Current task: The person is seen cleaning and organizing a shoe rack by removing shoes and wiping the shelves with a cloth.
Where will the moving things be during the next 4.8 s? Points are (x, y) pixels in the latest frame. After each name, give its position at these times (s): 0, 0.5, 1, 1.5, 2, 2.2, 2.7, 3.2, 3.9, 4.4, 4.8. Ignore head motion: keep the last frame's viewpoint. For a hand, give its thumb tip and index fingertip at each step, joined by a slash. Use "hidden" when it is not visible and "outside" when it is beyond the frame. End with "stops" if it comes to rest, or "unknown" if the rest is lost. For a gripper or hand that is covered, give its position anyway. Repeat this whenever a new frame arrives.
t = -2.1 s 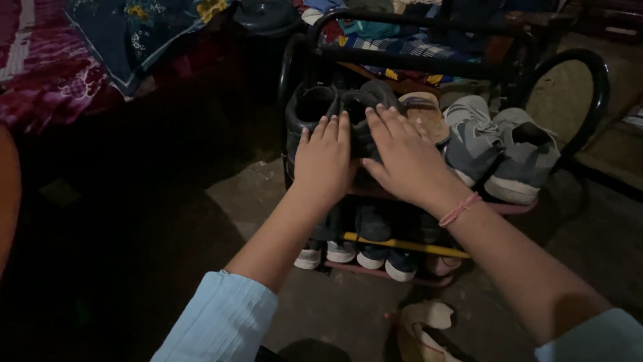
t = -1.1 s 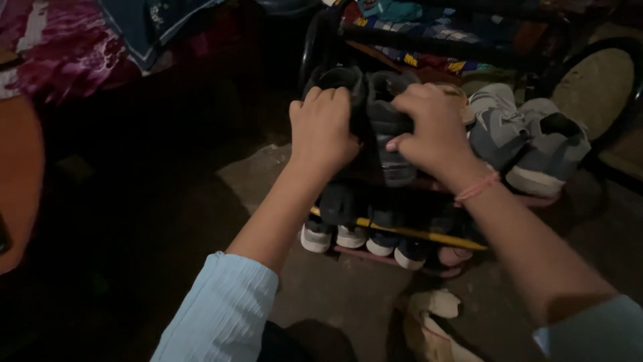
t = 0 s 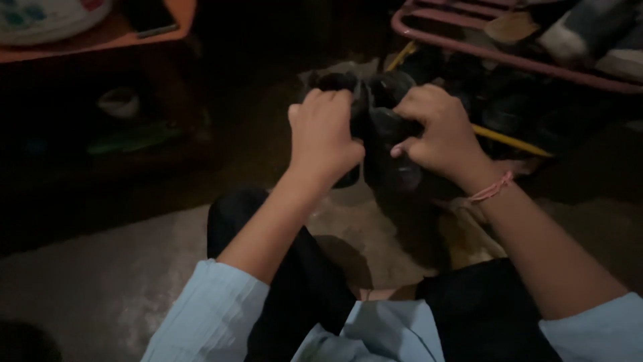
black lace-up shoe: (334, 106) (307, 164) (306, 185) (312, 188) (322, 183) stops
black lace-up shoe: (390, 126) (351, 172) (347, 187) (352, 186) (366, 167) stops
grey knit sneaker: (583, 28) (583, 28) (583, 28) (583, 28) (583, 28) (583, 28) (583, 28) (583, 28) outside outside (410, 32)
grey knit sneaker: (628, 52) (628, 52) (628, 52) (628, 52) (628, 52) (628, 52) (628, 52) (628, 52) outside outside (490, 29)
left hand: (346, 141)/(344, 121) (330, 192)/(324, 165) (326, 220)/(322, 199) (331, 231)/(326, 210) (372, 158)/(373, 115) (425, 130)/(429, 78) (586, 73)/(617, 15) outside (602, 82)/(620, 72) (623, 15)/outside (426, 78)/(444, 67)
right hand: (391, 156)/(398, 123) (362, 207)/(365, 182) (356, 225)/(355, 216) (361, 239)/(357, 226) (400, 182)/(391, 148) (450, 149)/(441, 112) (603, 93)/(615, 37) outside outside outside (495, 104)/(483, 89)

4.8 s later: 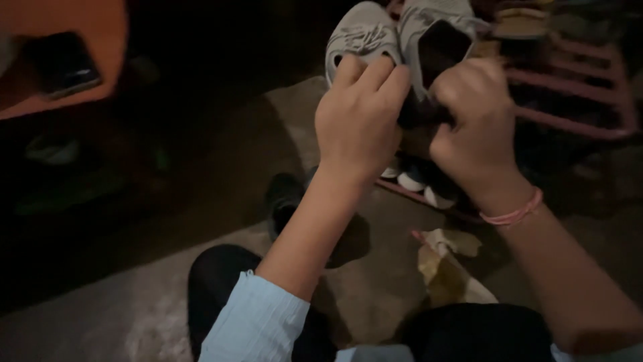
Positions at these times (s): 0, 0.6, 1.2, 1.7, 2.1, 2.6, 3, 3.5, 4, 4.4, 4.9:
grey knit sneaker: (362, 50) (246, 167) (271, 183) (283, 181) (296, 198) stops
grey knit sneaker: (438, 45) (299, 148) (319, 168) (327, 173) (334, 180) stops
tan flip-flop: (522, 18) (522, 18) (522, 18) (522, 18) (522, 18) (522, 18) (522, 18) (522, 18) (561, 28) (552, 36) (463, 32)
tan flip-flop: (515, 50) (515, 50) (515, 50) (515, 50) (515, 50) (515, 50) (515, 50) (498, 57) (489, 62) (495, 74) (456, 75)
left hand: (385, 93)/(401, 83) (273, 190)/(280, 179) (296, 213)/(300, 203) (307, 221)/(310, 209) (318, 195)/(314, 166) (364, 157)/(359, 112) (429, 112)/(436, 66) (496, 90)/(523, 39) (496, 113)/(483, 64) (498, 107)/(485, 63) (435, 125)/(410, 59)
right hand: (453, 115)/(439, 101) (323, 193)/(308, 181) (335, 216)/(324, 205) (340, 220)/(328, 205) (335, 210)/(327, 175) (379, 165)/(370, 123) (441, 125)/(444, 76) (530, 97)/(530, 52) (538, 86)/(542, 47) (531, 93)/(531, 86) (460, 94)/(458, 77)

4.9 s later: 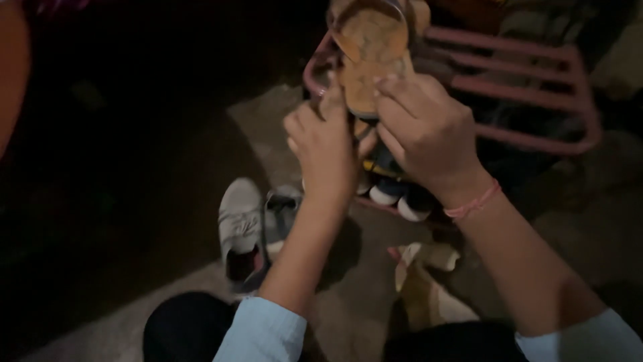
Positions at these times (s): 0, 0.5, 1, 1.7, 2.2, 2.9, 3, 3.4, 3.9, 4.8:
tan flip-flop: (372, 52) (244, 176) (256, 198) (238, 191) stops
tan flip-flop: (387, 85) (273, 160) (279, 175) (284, 171) stops
black low shoe: (338, 120) (338, 120) (338, 120) (338, 120) (338, 120) (336, 130) (339, 147) (353, 235) (346, 263) (377, 284)
black low shoe: (392, 127) (392, 127) (392, 127) (392, 127) (392, 127) (386, 127) (387, 137) (390, 211) (389, 266) (410, 271)
cream and yellow cloth: (427, 284) (427, 284) (427, 284) (427, 284) (427, 284) (427, 284) (427, 284) (427, 284) (427, 284) (452, 271)
left hand: (371, 138)/(333, 78) (279, 236)/(219, 206) (287, 262)/(237, 225) (304, 211)/(287, 163) (349, 133)/(348, 91) (368, 168)/(369, 153) (369, 195)/(373, 179) (372, 276)/(375, 272) (358, 301)/(355, 276) (417, 286)/(421, 263)
right hand: (380, 111)/(374, 96) (272, 232)/(268, 227) (286, 253)/(273, 237) (336, 219)/(316, 190) (382, 160)/(388, 114) (386, 184)/(379, 160) (388, 203)/(382, 182) (399, 279)/(387, 263) (376, 308)/(373, 283) (441, 284)/(447, 275)

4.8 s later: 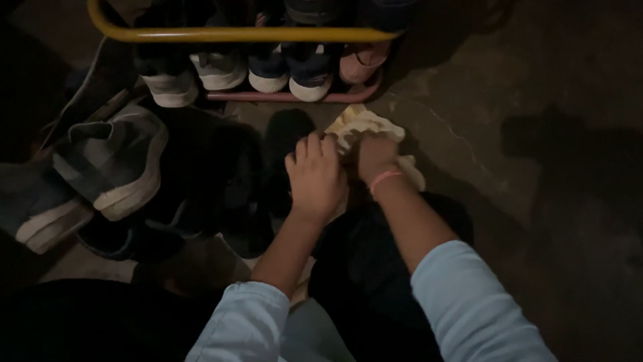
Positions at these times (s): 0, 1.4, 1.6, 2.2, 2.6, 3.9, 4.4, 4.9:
cream and yellow cloth: (367, 141) (486, 130) (502, 147) stops
dark grey lace-up shoe: (316, 10) (316, 10) (316, 10) (316, 10) outside (392, 79) (429, 141) (381, 171)
dark grey lace-up shoe: (387, 12) (387, 12) (387, 12) (387, 12) outside (478, 76) (490, 135) (435, 162)
left hand: (331, 166)/(330, 139) (415, 143)/(427, 91) (399, 105)/(414, 53) outside outside (429, 135)/(444, 128) (421, 175)/(442, 170) (400, 214)/(423, 206)
right hand: (364, 159)/(370, 149) (439, 124)/(435, 101) (434, 91)/(424, 61) outside (396, 2)/outside (438, 129)/(450, 128) (447, 179)/(457, 172) (419, 209)/(420, 203)

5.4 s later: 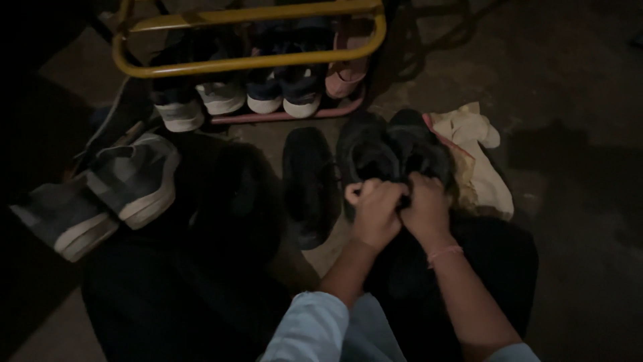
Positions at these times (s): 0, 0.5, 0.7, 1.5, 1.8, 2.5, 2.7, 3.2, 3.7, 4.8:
dark grey lace-up shoe: (367, 159) (368, 165) (369, 164) (354, 163) (347, 132) (347, 132) (347, 132) (347, 132) (347, 132) hidden
dark grey lace-up shoe: (418, 153) (416, 159) (417, 158) (405, 154) (393, 144) stops
pair of pink ballet flats: (348, 62) (348, 62) (348, 62) (348, 62) (348, 62) (357, 24) (354, 30) (339, 39) (311, 127) (272, 190)
left hand: (389, 207)/(407, 194) (367, 213)/(377, 195) (365, 211)/(371, 187) (362, 214)/(357, 208) (369, 166)/(349, 150) (347, 108)/(341, 57) (344, 100)/(343, 53) (336, 107)/(342, 63) (329, 186)/(317, 156) (308, 121)/(300, 74)
right hand: (406, 201)/(407, 190) (398, 217)/(393, 202) (399, 212)/(394, 199) (389, 209)/(392, 193) (374, 156)/(385, 146) (347, 84)/(357, 44) (349, 76)/(356, 44) (344, 110)/(348, 73) (333, 193)/(323, 148) (328, 120)/(323, 78)

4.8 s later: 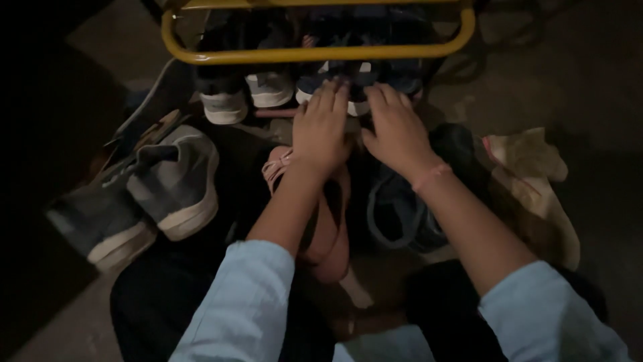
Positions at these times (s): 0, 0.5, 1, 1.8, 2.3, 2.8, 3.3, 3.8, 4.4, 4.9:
navy sneaker with white sole: (313, 80) (309, 69) (327, 95) (390, 130) (392, 145) (391, 192) stops
navy sneaker with white sole: (362, 80) (366, 73) (380, 100) (445, 148) (452, 179) (446, 173) stops
black and grey running shoe: (223, 88) (223, 88) (223, 88) (223, 88) (223, 88) (223, 88) (229, 69) (230, 79) (257, 100) (254, 119)
black and grey running shoe: (269, 74) (269, 74) (269, 74) (269, 74) (269, 74) (269, 74) (275, 53) (278, 71) (317, 101) (321, 129)
left hand: (344, 131)/(343, 82) (317, 93)/(315, 78) (348, 127)/(350, 112) (401, 161)/(418, 142) (415, 227)/(408, 198) (319, 142)/(306, 110) (271, 100)/(245, 59) (246, 104)/(238, 98) (277, 116)/(279, 114) (275, 143)/(272, 133)
right hand: (366, 131)/(367, 88) (354, 119)/(358, 97) (375, 133)/(380, 113) (434, 186)/(441, 163) (426, 236)/(429, 203) (329, 166)/(327, 116) (295, 105)/(281, 58) (282, 111)/(281, 92) (323, 129)/(323, 101) (322, 136)/(329, 109)

